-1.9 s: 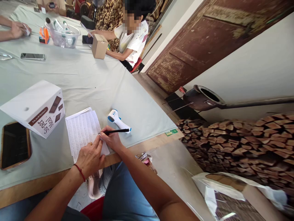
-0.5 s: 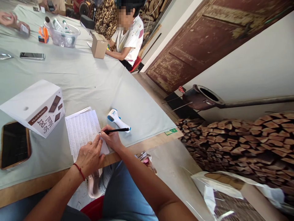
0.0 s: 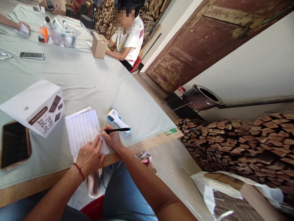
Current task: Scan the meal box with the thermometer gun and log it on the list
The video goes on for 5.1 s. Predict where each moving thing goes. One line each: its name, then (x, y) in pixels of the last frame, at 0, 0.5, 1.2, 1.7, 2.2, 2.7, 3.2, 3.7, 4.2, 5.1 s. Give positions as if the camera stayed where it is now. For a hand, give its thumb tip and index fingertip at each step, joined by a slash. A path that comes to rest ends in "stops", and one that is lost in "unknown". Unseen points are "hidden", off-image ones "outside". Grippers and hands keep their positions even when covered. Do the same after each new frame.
white Super Meal box: (37, 108) (37, 108) (37, 108) (37, 108) (40, 108) (36, 111) (60, 119) (58, 119) (58, 120) (36, 108)
black pen: (116, 130) (116, 130) (115, 130) (112, 143) (74, 130) (77, 128) stops
white and blue thermometer gun: (118, 121) (118, 121) (118, 121) (118, 121) (118, 121) (113, 119) (77, 142) (76, 141) (74, 143) (117, 124)
left hand: (101, 153)/(101, 140) (100, 153)/(102, 140) (101, 153)/(102, 141) (82, 140)/(81, 135) (51, 128)/(29, 117) (37, 124)/(27, 119) (52, 127)/(50, 120) (52, 126)/(50, 120) (54, 128)/(48, 122) (53, 126)/(17, 115)
right hand: (102, 131)/(103, 134) (103, 132)/(103, 134) (103, 132)/(104, 134) (104, 125)/(101, 123) (96, 121)/(96, 116) (110, 126)/(110, 125) (73, 152)/(76, 154) (72, 151)/(74, 154) (69, 154)/(73, 156) (112, 132)/(111, 133)

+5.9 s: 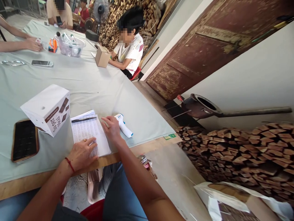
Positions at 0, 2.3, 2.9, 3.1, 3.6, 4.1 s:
black pen: (85, 120) (116, 137) (115, 137) (116, 137) stops
left hand: (95, 155)/(96, 147) (99, 158)/(101, 151) stops
right hand: (103, 121)/(101, 118) (104, 137)/(104, 139) stops

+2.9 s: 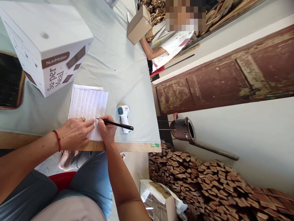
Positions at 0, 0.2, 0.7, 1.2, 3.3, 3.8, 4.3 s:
white Super Meal box: (48, 47) (48, 47) (48, 47) (48, 47) (70, 71) (82, 88) (82, 85)
black pen: (115, 123) (116, 124) (116, 124) (117, 124) (99, 100) stops
white and blue thermometer gun: (124, 117) (124, 117) (124, 117) (124, 117) (123, 119) (90, 124) (88, 123)
left hand: (87, 137)/(91, 131) (87, 137)/(91, 131) (87, 137)/(90, 131) (88, 137)/(91, 131) (59, 86)/(48, 60) (69, 96)/(65, 77) (69, 95)/(66, 79)
right hand: (101, 119)/(100, 121) (101, 119)/(100, 121) (102, 119)/(101, 120) (102, 119)/(101, 120) (114, 127)/(112, 119) (86, 131)/(83, 133) (82, 130)/(79, 128)

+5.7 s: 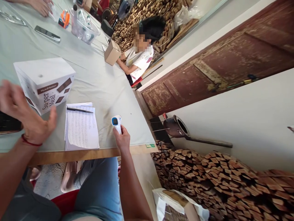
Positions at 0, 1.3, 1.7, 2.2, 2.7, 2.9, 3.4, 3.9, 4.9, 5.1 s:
black pen: (80, 110) (113, 130) (111, 130) (110, 130) (111, 130) (111, 130) (111, 130) (111, 130) (115, 130) (116, 133)
left hand: (61, 112)/(53, 102) (93, 144)/(95, 136) (93, 144)/(96, 135) (92, 144)/(95, 136) (93, 144)/(95, 137) (93, 144)/(95, 136) (92, 144)/(96, 135) (93, 144)/(96, 135) (92, 145)/(94, 138) (92, 145)/(94, 140)
right hand: (114, 128)/(116, 125) (99, 128)/(99, 130) (97, 129)/(96, 130) (97, 129)/(96, 130) (97, 129)/(97, 130) (98, 129)/(97, 131) (98, 129)/(97, 131) (99, 129)/(98, 131) (101, 127)/(101, 129) (106, 125)/(105, 125)

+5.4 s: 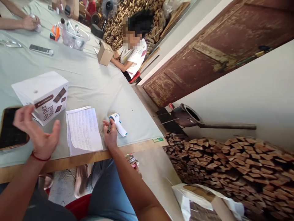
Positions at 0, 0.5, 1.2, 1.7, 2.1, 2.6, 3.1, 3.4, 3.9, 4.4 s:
white Super Meal box: (44, 97) (49, 100) (59, 104) (62, 106) (62, 106) (62, 106) (44, 97) (47, 97) stops
black pen: (109, 127) (94, 117) (94, 116) stops
white and blue thermometer gun: (118, 124) (118, 124) (106, 125) (79, 125) (79, 125) (78, 125) (111, 127) (116, 122) (115, 121) (117, 125)
right hand: (105, 126)/(108, 119) (103, 123)/(107, 114) (103, 126)/(97, 126) (75, 131)/(76, 137) (74, 130)/(75, 136) (74, 131)/(74, 135) (106, 130)/(106, 133) (112, 128)/(112, 126) (113, 125)/(115, 119) (101, 122)/(99, 122)

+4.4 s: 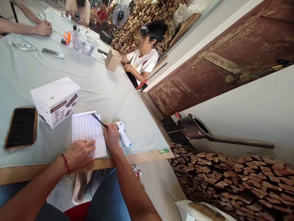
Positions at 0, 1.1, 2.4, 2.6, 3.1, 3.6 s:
black pen: (100, 122) (114, 137) stops
right hand: (106, 127)/(104, 127) (100, 137)/(101, 139) stops

